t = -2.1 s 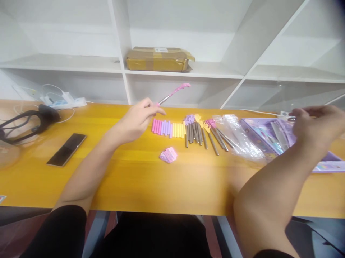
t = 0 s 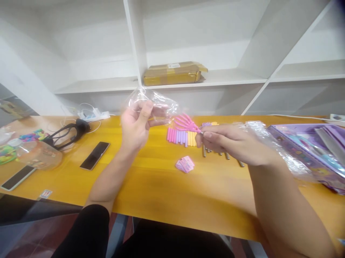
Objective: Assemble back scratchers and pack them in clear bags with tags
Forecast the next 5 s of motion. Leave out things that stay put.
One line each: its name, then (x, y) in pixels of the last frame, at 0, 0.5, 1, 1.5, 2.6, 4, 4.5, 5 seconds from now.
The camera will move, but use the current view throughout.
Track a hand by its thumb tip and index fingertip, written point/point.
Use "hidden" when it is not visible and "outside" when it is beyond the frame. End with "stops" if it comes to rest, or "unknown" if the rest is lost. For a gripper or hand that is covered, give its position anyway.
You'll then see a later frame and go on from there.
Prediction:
pink back scratcher with pink handle: (202, 133) (199, 129) (194, 126) (178, 115) (165, 112) (158, 105) (171, 108) (171, 108)
clear plastic bag: (151, 105) (159, 107) (171, 112) (157, 104) (144, 97) (158, 105) (165, 98) (164, 96)
left hand: (153, 99)/(150, 109) (163, 104)/(158, 114) (182, 120)/(176, 120) (165, 106)/(160, 107) (173, 108)/(169, 114) (186, 121)/(182, 121) (191, 133)/(192, 125) (192, 139)/(191, 128)
right hand: (201, 133)/(203, 149) (198, 129)/(192, 137) (193, 130)/(187, 111) (196, 129)/(203, 140) (186, 133)/(194, 132) (192, 135)/(191, 139) (185, 134)/(187, 132) (185, 133)/(188, 125)

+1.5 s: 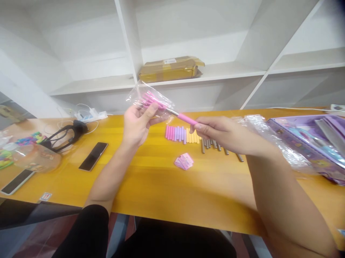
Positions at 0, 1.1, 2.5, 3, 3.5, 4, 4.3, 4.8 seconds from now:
pink back scratcher with pink handle: (174, 113) (160, 110) (153, 103) (166, 105) (166, 105) (167, 110) (167, 110) (169, 113)
clear plastic bag: (151, 102) (137, 95) (153, 103) (160, 96) (159, 93) (159, 98) (162, 101) (166, 107)
left hand: (159, 104)/(155, 105) (167, 105)/(165, 112) (182, 119)/(179, 118) (188, 130)/(189, 122) (188, 137)/(188, 125) (188, 138)/(191, 128) (187, 143)/(190, 121) (181, 151)/(189, 131)
right hand: (192, 126)/(200, 137) (182, 130)/(190, 129) (188, 133)/(187, 137) (182, 131)/(184, 129) (182, 130)/(185, 122) (182, 135)/(185, 140) (182, 136)/(187, 146) (187, 138)/(189, 153)

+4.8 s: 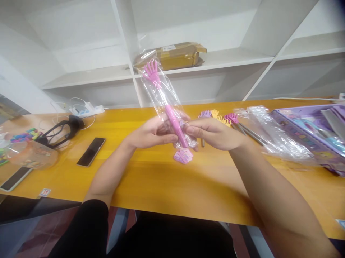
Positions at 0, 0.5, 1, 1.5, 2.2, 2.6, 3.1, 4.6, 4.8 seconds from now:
pink back scratcher with pink handle: (166, 105) (159, 154) (160, 171) (160, 183) (168, 197) (169, 201) (170, 205) stops
clear plastic bag: (163, 97) (159, 151) (161, 168) (161, 180) (169, 192) (170, 198) (172, 202) stops
small pink paper tag: hidden hidden (186, 152) (188, 149) (172, 159) (174, 160) (178, 148) (175, 160) (175, 162)
left hand: (180, 145)/(189, 124) (158, 129)/(159, 130) (158, 143)/(159, 142) (160, 146)/(160, 149) (168, 156)/(168, 154) (170, 164)/(168, 150) (174, 173)/(177, 157) (165, 163)/(174, 153) (164, 159)/(175, 153)
right hand: (186, 132)/(189, 147) (168, 173)/(174, 181) (184, 150)/(190, 152) (185, 144)/(191, 150) (177, 164)/(175, 165) (177, 162)/(180, 163) (178, 151)/(183, 151) (181, 156)/(177, 156) (181, 158)/(176, 158)

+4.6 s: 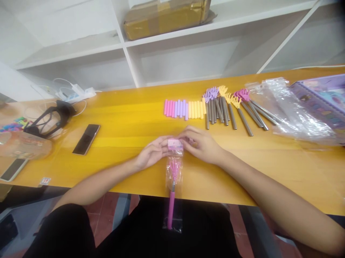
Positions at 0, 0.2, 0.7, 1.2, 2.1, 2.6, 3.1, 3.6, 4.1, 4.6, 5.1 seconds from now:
pink back scratcher with pink handle: (172, 191) (172, 192) (173, 193) (173, 193) (172, 193) (172, 193) (171, 194) (171, 196) (171, 197) (172, 198) (227, 169)
clear plastic bag: (173, 187) (173, 187) (173, 189) (174, 189) (173, 190) (173, 189) (172, 190) (172, 192) (173, 193) (174, 194) (235, 162)
small pink paper tag: (175, 145) (175, 147) (176, 151) (176, 150) (174, 152) (174, 151) (173, 151) (174, 153) (175, 154) (172, 152) (274, 121)
left hand: (163, 149)/(174, 138) (162, 145)/(174, 138) (163, 145)/(176, 139) (164, 145)/(174, 137) (171, 147)/(174, 146) (174, 151)/(174, 146) (173, 153)/(173, 147) (175, 157)/(173, 148) (174, 158)/(174, 149) (175, 168)/(177, 150) (170, 154)/(180, 148)
right hand: (182, 141)/(177, 141) (181, 143)/(176, 143) (180, 146)/(175, 147) (180, 138)/(179, 130) (178, 150)/(176, 148) (176, 149)/(176, 145) (173, 153)/(172, 145) (172, 158)/(163, 142) (179, 161)/(165, 143) (174, 190)/(172, 176) (219, 173)/(215, 170)

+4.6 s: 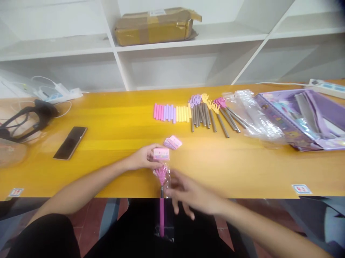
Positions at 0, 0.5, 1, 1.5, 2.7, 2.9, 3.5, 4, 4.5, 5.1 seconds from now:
pink back scratcher with pink handle: (162, 199) (209, 167) outside (294, 122) hidden hidden hidden hidden hidden hidden
clear plastic bag: (163, 194) (215, 160) outside (288, 119) hidden hidden hidden hidden hidden hidden
small pink paper tag: (161, 154) (242, 125) outside (260, 101) hidden hidden hidden hidden hidden hidden
metal rod with pink claw: (234, 117) (234, 117) (234, 117) (234, 117) (234, 117) (234, 117) (230, 112) (232, 112) (235, 111) (255, 105)
left hand: (164, 168)/(166, 151) (159, 155)/(168, 150) (159, 153)/(169, 153) (159, 150)/(169, 153) (164, 159)/(169, 160) (163, 159)/(169, 160) (162, 159)/(166, 161) (162, 158)/(165, 161) (162, 158)/(164, 160) (152, 109)/(149, 107)
right hand: (164, 190)/(161, 177) (202, 171)/(199, 169) (313, 95)/(326, 101) (286, 112)/(297, 117) (328, 92)/(320, 90) (302, 86)/(299, 81) (230, 113)/(231, 114) (231, 116)/(232, 117) (228, 117)/(231, 120) (235, 111)/(245, 108)

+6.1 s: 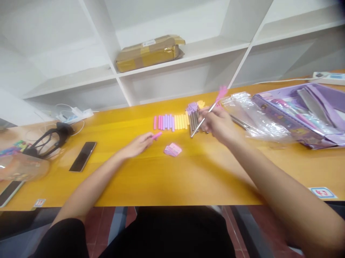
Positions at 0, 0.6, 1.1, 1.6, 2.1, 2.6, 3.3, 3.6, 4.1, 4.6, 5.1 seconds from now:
metal rod with pink claw: (213, 124) (176, 147) (181, 139) (182, 138) (179, 140) (175, 146) (177, 144) (176, 147) (174, 149) (167, 158) (163, 162)
pink handle sleeve: (156, 137) (160, 156) (155, 153) (154, 152) (152, 155) (150, 157) (149, 154) (149, 157) (149, 159) (153, 164) (155, 166)
left hand: (154, 137)/(156, 140) (160, 156)/(160, 163) (158, 154)/(162, 154) (155, 153)/(161, 147) (157, 155)/(162, 148) (157, 157)/(161, 150) (155, 154)/(158, 148) (155, 158)/(159, 152) (156, 160)/(160, 154) (160, 165)/(164, 160) (163, 167)/(166, 162)

